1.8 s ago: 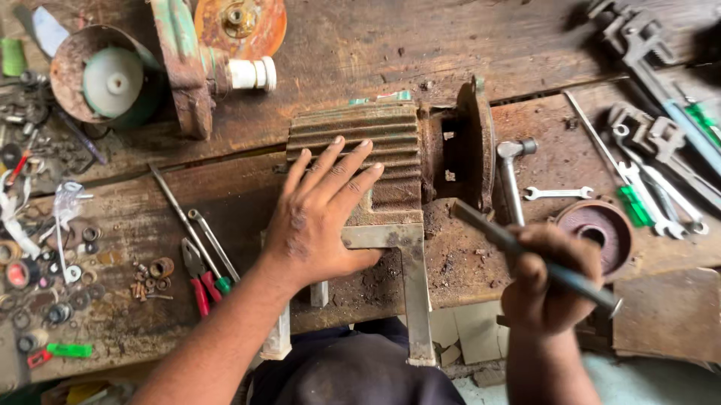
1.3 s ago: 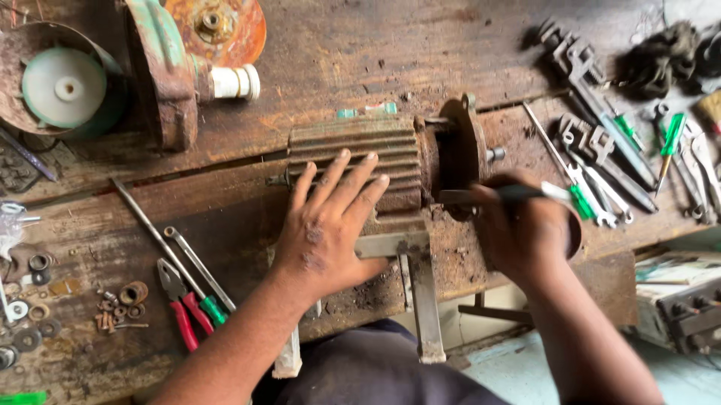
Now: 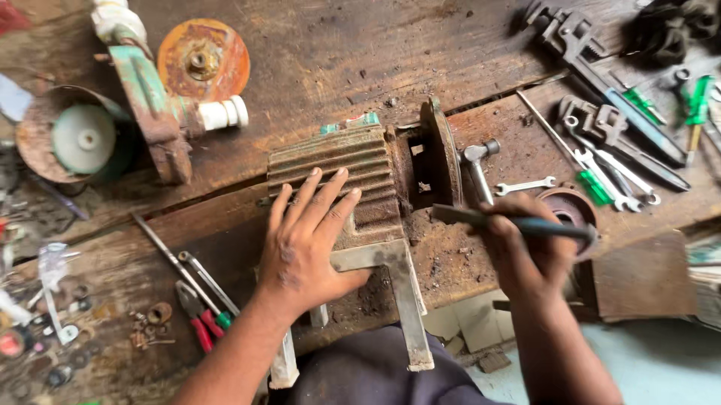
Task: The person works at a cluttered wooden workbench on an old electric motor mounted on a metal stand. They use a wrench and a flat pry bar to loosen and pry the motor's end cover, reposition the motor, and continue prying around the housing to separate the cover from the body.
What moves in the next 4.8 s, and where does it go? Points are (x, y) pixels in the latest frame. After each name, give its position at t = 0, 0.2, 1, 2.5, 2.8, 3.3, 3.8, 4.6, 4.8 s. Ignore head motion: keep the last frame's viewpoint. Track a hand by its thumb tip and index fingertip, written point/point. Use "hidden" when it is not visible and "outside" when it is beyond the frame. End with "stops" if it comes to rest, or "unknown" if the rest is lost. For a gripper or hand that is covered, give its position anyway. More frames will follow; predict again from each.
flat steel chisel: (513, 225) (479, 256) (408, 269) (397, 262) (435, 282) (427, 278) (421, 279) (398, 286) (385, 285)
rusty electric motor on metal stand: (347, 189) (344, 189) (340, 178) (337, 175) (336, 178) (325, 182) (323, 181) (327, 182) (330, 182)
left hand: (365, 276)/(354, 195) (356, 273)/(350, 194) (307, 258)/(300, 184) (322, 268)/(304, 187) (319, 268)/(302, 191) (305, 273)/(291, 195) (314, 271)/(287, 196) (308, 269)/(296, 193) (316, 267)/(296, 194)
right hand: (497, 224)/(496, 210) (473, 266)/(470, 247) (401, 273)/(412, 258) (394, 272)/(396, 252) (421, 288)/(424, 274) (431, 290)/(422, 270) (401, 288)/(422, 261) (386, 292)/(401, 268) (380, 301)/(391, 276)

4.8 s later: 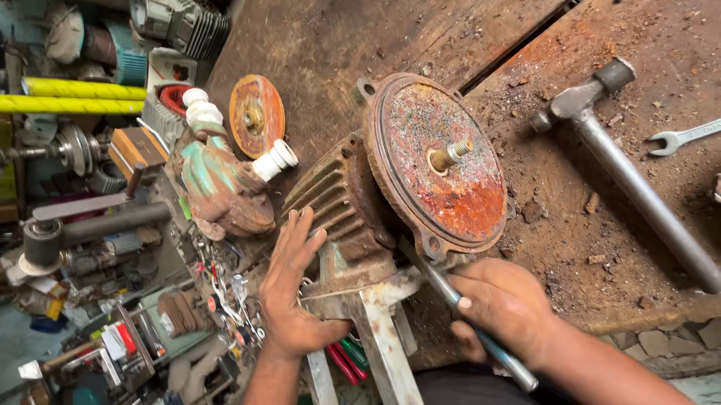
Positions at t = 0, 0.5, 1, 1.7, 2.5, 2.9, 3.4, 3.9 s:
flat steel chisel: (466, 315) (484, 321) (461, 293) (544, 252) (422, 161) (394, 177) (364, 165) (381, 182)
left hand: (355, 310)/(321, 232) (355, 317)/(323, 228) (357, 314)/(324, 224) (372, 300)/(335, 220) (408, 318)/(357, 236) (382, 304)/(336, 230) (369, 290)/(323, 219) (370, 283)/(326, 218)
right hand: (468, 334)/(469, 306) (450, 307)/(456, 295) (458, 302)/(451, 284) (523, 273)/(536, 249) (419, 159)/(406, 110) (382, 161)/(370, 111) (348, 140)/(345, 105) (378, 156)/(384, 117)

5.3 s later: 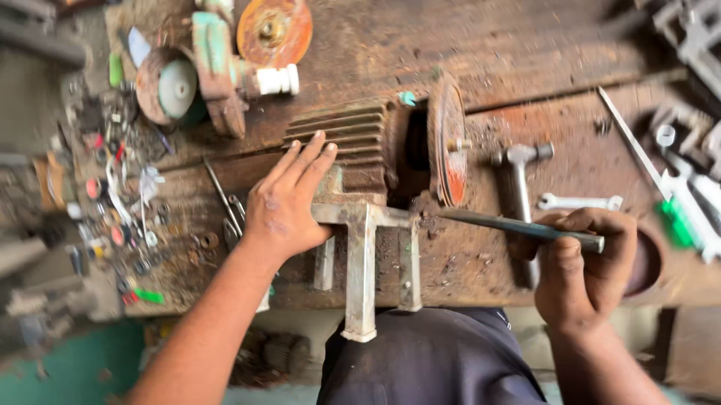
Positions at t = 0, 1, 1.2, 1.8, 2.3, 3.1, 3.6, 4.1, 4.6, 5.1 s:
flat steel chisel: (518, 227) (403, 235) (410, 244) (416, 251) (411, 238) (466, 261) (471, 200) (461, 188) (476, 167) (478, 202)
rusty electric motor on metal stand: (351, 152) (357, 150) (355, 149) (355, 151) (356, 151) (356, 143) (375, 159) stops
left hand: (334, 221)/(333, 147) (327, 208)/(319, 142) (322, 207)/(319, 142) (327, 208)/(319, 145) (332, 207)/(317, 142) (322, 207)/(330, 141) (378, 239)/(374, 153) (370, 240)/(368, 157) (367, 235)/(369, 158) (371, 241)/(369, 154)
right hand: (560, 245)/(574, 226) (400, 264)/(416, 247) (399, 264)/(416, 248) (411, 270)/(428, 255) (405, 256)/(419, 242) (475, 282)/(484, 266) (473, 202)/(492, 192) (447, 163)/(455, 161) (487, 171)/(486, 168) (448, 186)/(448, 177)

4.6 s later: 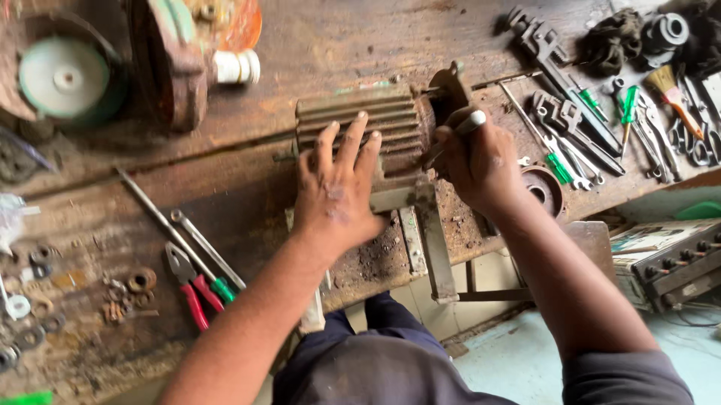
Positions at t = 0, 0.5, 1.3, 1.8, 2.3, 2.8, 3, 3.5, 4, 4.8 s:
flat steel chisel: (451, 139) (483, 157) (476, 172) (473, 165) (465, 157) (489, 162) (489, 157) (456, 157) (537, 172) (470, 209)
left hand: (371, 216)/(373, 136) (375, 222)/(370, 133) (376, 214)/(369, 128) (377, 216)/(371, 129) (379, 212)/(375, 124) (385, 212)/(374, 126) (379, 213)/(375, 126) (374, 208)/(374, 120) (385, 215)/(368, 124) (364, 203)/(357, 121)
right hand: (461, 141)/(458, 140) (457, 148)/(450, 142) (449, 170)/(456, 162) (469, 157)/(472, 152) (466, 161)/(465, 156) (468, 157)/(462, 152) (466, 148)/(457, 147) (453, 158)/(450, 151) (516, 167)/(517, 151) (456, 219)/(468, 191)

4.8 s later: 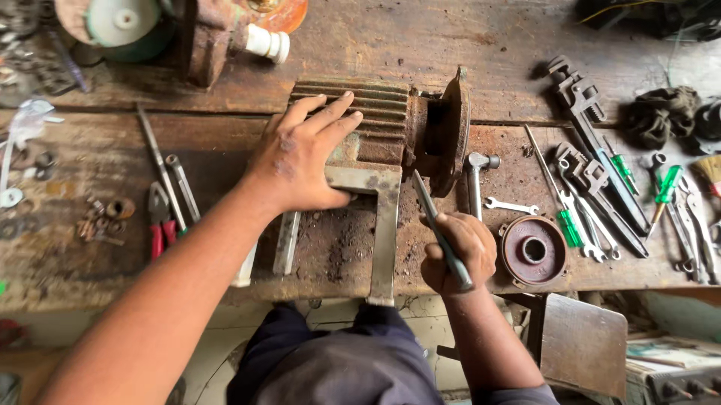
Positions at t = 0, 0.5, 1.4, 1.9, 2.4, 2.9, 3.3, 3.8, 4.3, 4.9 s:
flat steel chisel: (442, 231) (440, 250) (434, 233) (456, 271) (434, 213) (464, 194) (455, 175) (477, 179) (584, 188) (594, 189)
rusty electric motor on metal stand: (363, 126) (358, 120) (356, 117) (359, 116) (357, 117) (354, 112) (358, 112) (358, 111) (370, 126) (361, 129)
left hand: (344, 201)/(357, 118) (337, 204)/(348, 112) (343, 206)/(353, 113) (341, 206)/(351, 115) (342, 204)/(353, 112) (350, 200)/(357, 104) (351, 197)/(360, 107) (351, 194)/(363, 105) (356, 204)/(366, 121) (336, 212)/(328, 138)
right hand: (424, 237)/(445, 211) (426, 261)/(444, 231) (416, 233)/(425, 202) (424, 227)/(434, 204) (414, 207)/(425, 185) (433, 184)/(442, 168) (441, 176)/(444, 168) (467, 170)/(469, 157) (588, 191)/(581, 180) (578, 173)/(571, 175)

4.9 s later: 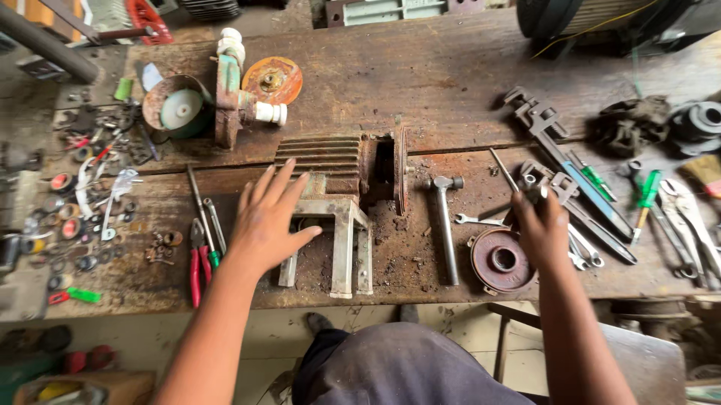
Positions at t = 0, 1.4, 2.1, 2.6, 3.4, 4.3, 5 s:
flat steel chisel: (534, 196) (472, 181) stops
small open-ended wrench: (480, 220) (480, 220) (480, 220) (480, 220) (470, 214) (474, 207) (388, 207)
left hand: (314, 231)/(302, 175) (233, 256)/(225, 240) (312, 263)/(305, 236) (342, 277)/(331, 248) (355, 286)/(343, 260) (321, 212)/(315, 190) (385, 180)/(395, 187)
right hand: (511, 183)/(513, 186) (451, 260)/(469, 251) (466, 262)/(472, 233) (500, 247)/(506, 226) (480, 226)/(476, 214) (460, 211)/(464, 205) (394, 213)/(398, 205)

